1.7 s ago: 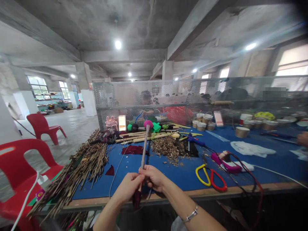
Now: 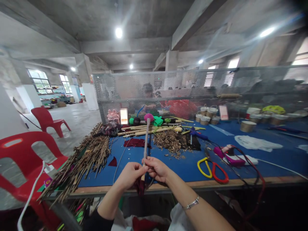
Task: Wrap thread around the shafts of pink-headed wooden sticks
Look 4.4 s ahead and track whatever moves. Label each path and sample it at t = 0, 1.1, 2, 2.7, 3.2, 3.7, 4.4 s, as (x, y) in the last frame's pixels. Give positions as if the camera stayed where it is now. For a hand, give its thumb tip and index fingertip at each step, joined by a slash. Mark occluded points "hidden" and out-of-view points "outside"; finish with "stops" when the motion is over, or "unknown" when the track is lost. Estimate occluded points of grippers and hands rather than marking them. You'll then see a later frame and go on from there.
pink-headed wooden stick: (146, 148) (146, 147) (147, 147) (148, 146) (147, 147) (145, 144) (145, 141)
thin grey thread: (117, 169) (118, 168) (119, 165) (120, 164) (121, 164) (122, 161) (122, 157)
dark red cloth scrap: (141, 187) (147, 182) (145, 183) (145, 182) (144, 181) (142, 174) (144, 171)
left hand: (148, 167)/(141, 175) (151, 169)/(144, 178) (148, 167)/(147, 177) (151, 168)/(142, 176) (150, 167)/(142, 175) (148, 161)/(141, 168) (149, 158)/(142, 166)
right hand: (144, 161)/(144, 163) (145, 160)/(145, 162) (144, 161)/(146, 163) (143, 159)/(145, 162) (143, 159)/(145, 163) (140, 155)/(144, 159) (142, 155)/(146, 157)

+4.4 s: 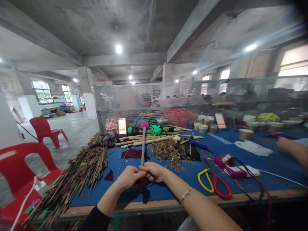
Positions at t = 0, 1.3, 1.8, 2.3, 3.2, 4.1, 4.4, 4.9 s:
pink-headed wooden stick: (143, 153) (150, 153) (128, 163) (140, 164) (152, 154) (147, 154) stops
thin grey thread: (119, 170) (124, 161) (140, 166) (137, 168) (141, 169) (139, 167) stops
dark red cloth scrap: (142, 186) hidden hidden hidden (154, 200) (151, 192) stops
left hand: (147, 171)/(140, 180) (150, 159)/(150, 161) (170, 196)/(169, 199) (148, 195)/(150, 182) (157, 180)/(152, 187) (154, 175)/(147, 183) (154, 174)/(148, 184) (151, 171)/(151, 185)
right hand: (139, 168)/(144, 170) (150, 183)/(153, 181) (172, 220)/(175, 218) (168, 226)/(167, 218) (148, 172)/(151, 174) (145, 170)/(148, 174) (146, 170)/(149, 173) (147, 169)/(148, 172)

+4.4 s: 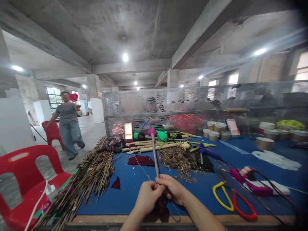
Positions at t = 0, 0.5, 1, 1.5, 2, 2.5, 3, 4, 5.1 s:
dark red cloth scrap: (161, 205) (162, 205) (161, 201) (159, 200) stops
left hand: (164, 184)/(158, 195) (161, 181)/(161, 197) (161, 181)/(160, 195) (161, 180)/(159, 194) (164, 183)/(156, 193) (162, 181)/(156, 191) (159, 178)/(155, 190) (159, 180)/(161, 192) (161, 180)/(158, 190)

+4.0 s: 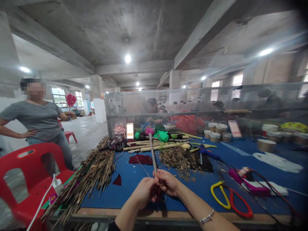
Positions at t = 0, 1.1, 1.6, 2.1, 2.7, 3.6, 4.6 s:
dark red cloth scrap: (157, 192) (157, 194) (157, 196) (155, 196) (154, 194) (151, 196) (155, 194)
left hand: (159, 177)/(160, 188) (160, 177)/(157, 187) (160, 182)/(151, 187) (157, 179)/(155, 191) (160, 179)/(154, 188) (154, 175)/(149, 184) (158, 178)/(154, 189)

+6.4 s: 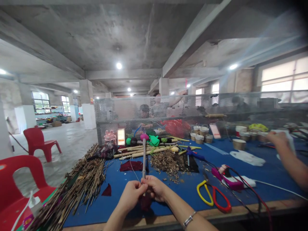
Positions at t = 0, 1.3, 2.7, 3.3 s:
pink-headed wooden stick: (144, 165) (143, 165) (144, 167) (132, 165)
thin grey thread: (137, 177) (139, 174) (140, 175) (149, 188)
dark red cloth scrap: (145, 201) (143, 199) (142, 210) (144, 214)
left hand: (148, 183)/(142, 192) (147, 182)/(142, 193) (143, 185)/(146, 196) (145, 194)/(147, 188)
right hand: (141, 179)/(145, 182) (141, 180)/(143, 183) (141, 183)/(143, 185) (150, 225)/(147, 224)

